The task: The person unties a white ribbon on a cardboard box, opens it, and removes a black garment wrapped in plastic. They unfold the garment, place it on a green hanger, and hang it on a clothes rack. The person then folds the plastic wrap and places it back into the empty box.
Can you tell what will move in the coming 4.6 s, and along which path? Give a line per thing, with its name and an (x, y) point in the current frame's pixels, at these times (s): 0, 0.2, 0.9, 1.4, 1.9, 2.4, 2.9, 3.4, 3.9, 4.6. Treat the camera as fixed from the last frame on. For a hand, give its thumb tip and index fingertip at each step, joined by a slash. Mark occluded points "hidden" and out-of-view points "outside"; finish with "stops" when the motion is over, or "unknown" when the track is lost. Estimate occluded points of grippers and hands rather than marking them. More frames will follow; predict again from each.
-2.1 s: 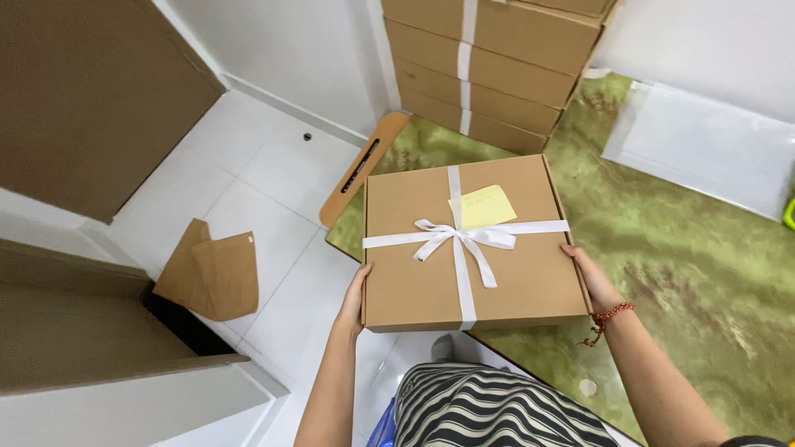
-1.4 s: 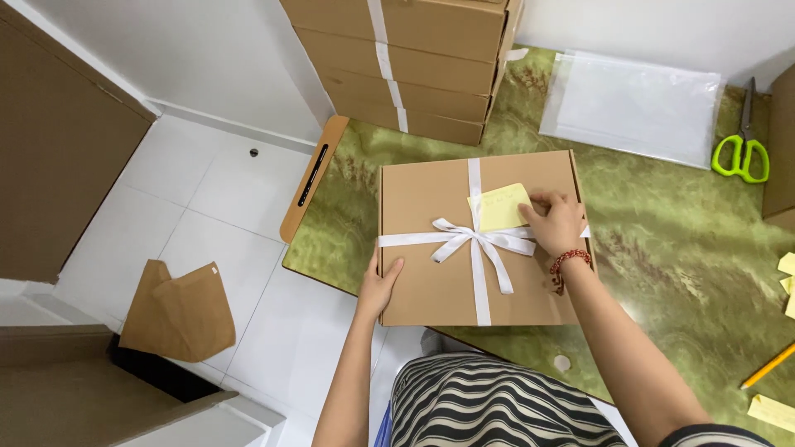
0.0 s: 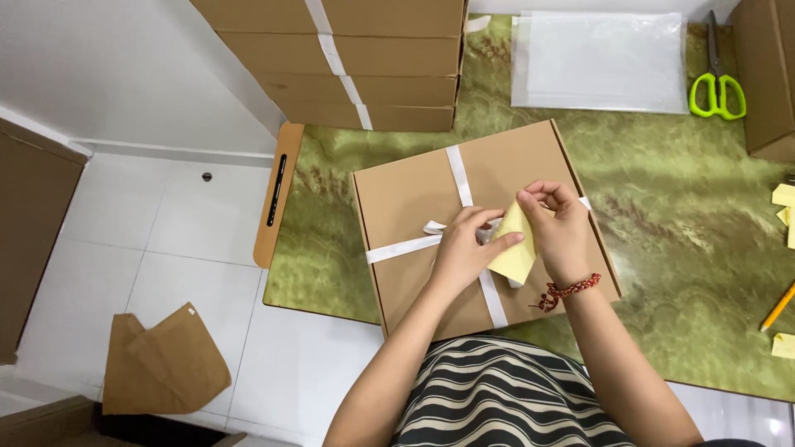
yellow sticky note: (513, 243) (504, 241) (492, 240) (500, 252) (506, 252) (504, 255) (507, 265) (503, 261) (518, 249) (698, 276)
left hand: (520, 237)/(504, 212) (506, 240)/(493, 209) (492, 243)/(488, 214) (488, 237)/(488, 224) (493, 246)/(491, 231) (489, 247)/(489, 234) (491, 248)/(492, 240) (493, 246)/(493, 235) (500, 230)/(500, 224) (670, 244)/(673, 247)
right hand: (522, 193)/(528, 188) (521, 196)/(528, 191) (511, 227)/(512, 213) (504, 240)/(502, 227) (509, 242)/(505, 229) (509, 247)/(504, 236) (502, 246)/(499, 237) (510, 248)/(506, 244) (526, 234)/(528, 229) (725, 266)/(726, 274)

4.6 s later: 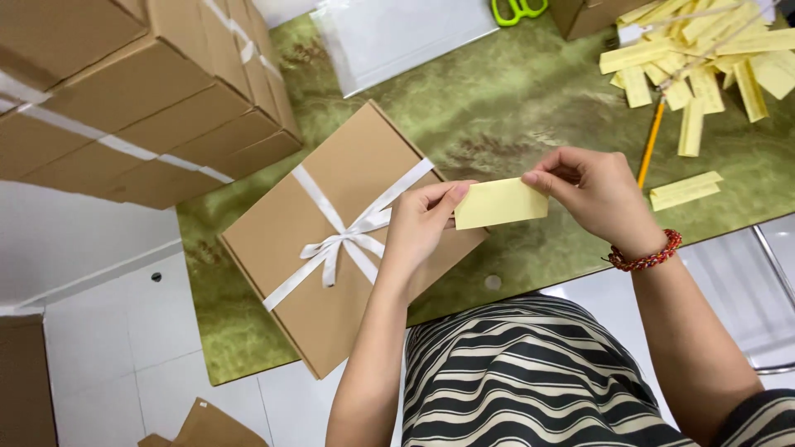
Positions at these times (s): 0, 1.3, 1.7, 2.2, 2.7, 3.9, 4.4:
yellow sticky note: (501, 202) (679, 170) (720, 124) (724, 123) (724, 123) hidden hidden
white ribbon: (344, 238) (344, 238) (344, 238) (344, 238) (344, 238) (310, 259) (311, 259)
left hand: (464, 186)/(479, 184) (650, 155)/(643, 156) (627, 156)/(622, 152) (568, 171)/(567, 164) (438, 234)/(434, 226) (224, 308)/(223, 316) (249, 289)/(230, 289)
right hand: (529, 178)/(536, 183) (705, 150)/(708, 153) (760, 108)/(765, 110) (717, 130)/(750, 120) (503, 168)/(496, 163) (376, 226)/(379, 221) (375, 210)/(381, 200)

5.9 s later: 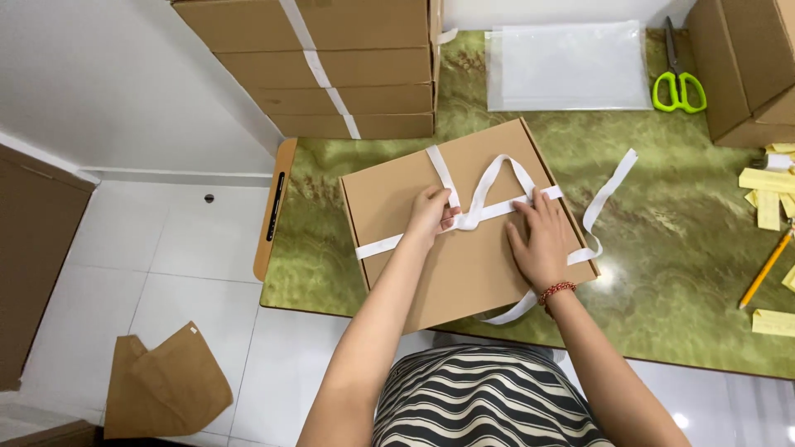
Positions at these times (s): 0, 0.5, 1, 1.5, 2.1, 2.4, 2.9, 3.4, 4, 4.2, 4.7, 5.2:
flat brown cardboard box: (467, 226) (467, 218) (459, 219) (475, 221) (470, 189) (484, 195) (497, 228) (510, 238) (577, 216) (594, 179) (560, 163) (548, 181)
white ribbon: (470, 219) (429, 216) (466, 200) (466, 200) (466, 200) (468, 181) (471, 213) (435, 210) (379, 220) (403, 219) (433, 219) (509, 359)
left hand: (450, 191)/(444, 190) (323, 145)/(328, 144) (354, 211)/(329, 208) (375, 222)/(358, 236) (389, 217)/(354, 236) (439, 209)/(414, 190) (478, 186)/(470, 188) (456, 153)/(447, 138) (300, 186)/(275, 176) (327, 187)/(309, 175) (438, 251)/(434, 239) (446, 324)/(442, 316)
right hand: (509, 224)/(514, 203) (503, 220)/(510, 198) (555, 238)/(568, 217) (586, 239)/(594, 237) (525, 214)/(524, 231) (539, 219)/(532, 233) (570, 219)/(563, 230) (592, 214)/(583, 228) (686, 220)/(659, 211) (689, 205)/(680, 219) (623, 211)/(601, 218) (628, 259)/(647, 254)

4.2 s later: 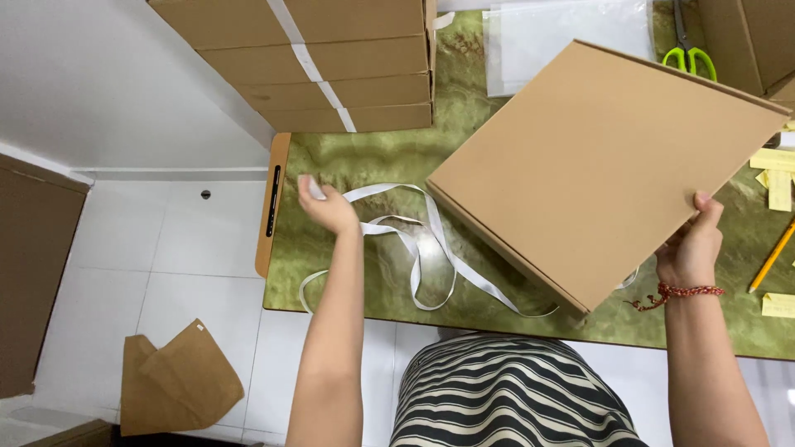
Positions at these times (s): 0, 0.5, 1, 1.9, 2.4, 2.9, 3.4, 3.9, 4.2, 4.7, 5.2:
flat brown cardboard box: (599, 171) (564, 155) (566, 184) stops
white ribbon: (404, 236) (431, 241) (494, 361) outside hidden hidden outside outside outside outside outside
left hand: (323, 189)/(304, 176) (440, 248)/(436, 237) (451, 322)/(447, 315) (644, 372)/(646, 357) (719, 418)/(715, 386) outside/(648, 375) outside (579, 367)/(575, 327) (555, 364)/(548, 333) (720, 418)/(740, 395) (734, 418)/(727, 376)
right hand: (699, 197)/(689, 211) (630, 205)/(607, 211) (634, 249)/(653, 243) (664, 363)/(640, 346) (757, 381)/(662, 358) outside/(715, 396) outside/(664, 293) (698, 418)/(658, 426) outside (751, 345)/(698, 301) (663, 377)/(597, 407)

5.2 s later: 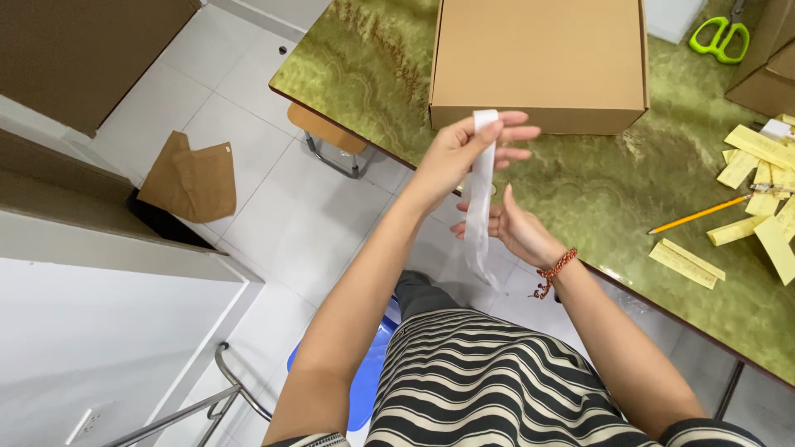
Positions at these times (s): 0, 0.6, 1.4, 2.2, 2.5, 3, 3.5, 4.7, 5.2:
flat brown cardboard box: (539, 56) (539, 56) (539, 56) (539, 56) (539, 56) (539, 56) (539, 56) (479, 87) (476, 102)
white ribbon: (481, 192) (493, 172) (561, 147) (785, 240) outside (770, 323) (785, 325) stops
left hand: (506, 120)/(527, 115) (430, 139)/(450, 133) (556, 182)/(556, 170) (788, 192)/outside outside (784, 183)/outside (557, 161)/(565, 159) (402, 167)/(418, 183) (406, 170)/(399, 178)
right hand: (511, 183)/(457, 207) (509, 178)/(494, 174) (582, 110)/(571, 85) outside outside outside (703, 188)/(706, 184) (577, 139)/(578, 127) (586, 110)/(567, 124)

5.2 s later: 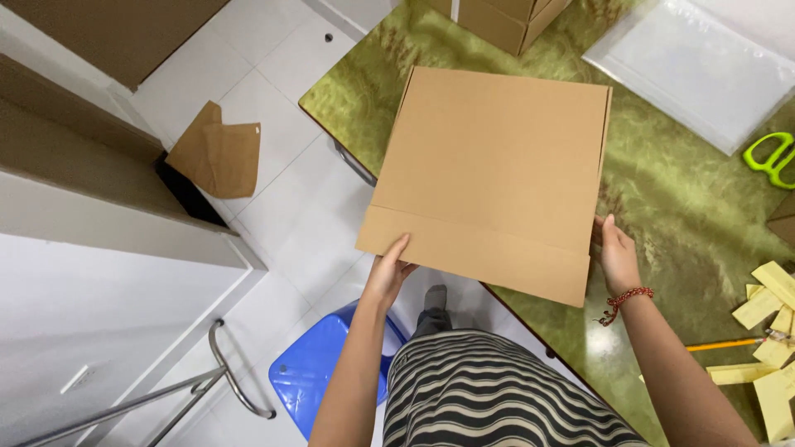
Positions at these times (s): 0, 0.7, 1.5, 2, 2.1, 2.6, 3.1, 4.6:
flat brown cardboard box: (492, 181) (502, 136) stops
clear plastic garment bag: hidden (489, 139) (490, 145) (494, 119) (493, 114) (495, 102) (478, 205) (505, 285)
folded black garment: hidden (494, 119) (494, 119) (497, 108) (499, 107) (495, 112) (480, 131) (485, 189)
left hand: (408, 233)/(402, 231) outside (422, 201)/(433, 141) (416, 133)/(415, 82) (415, 124)/(411, 80) (406, 83)/(401, 62) (387, 177)/(374, 147) (429, 335)/(423, 363)
right hand: (606, 211)/(585, 214) (575, 213)/(596, 187) (554, 213)/(576, 191) (575, 180)/(583, 176) (580, 160)/(586, 160) (615, 109)/(612, 118) (602, 216)/(607, 198) (439, 345)/(436, 347)

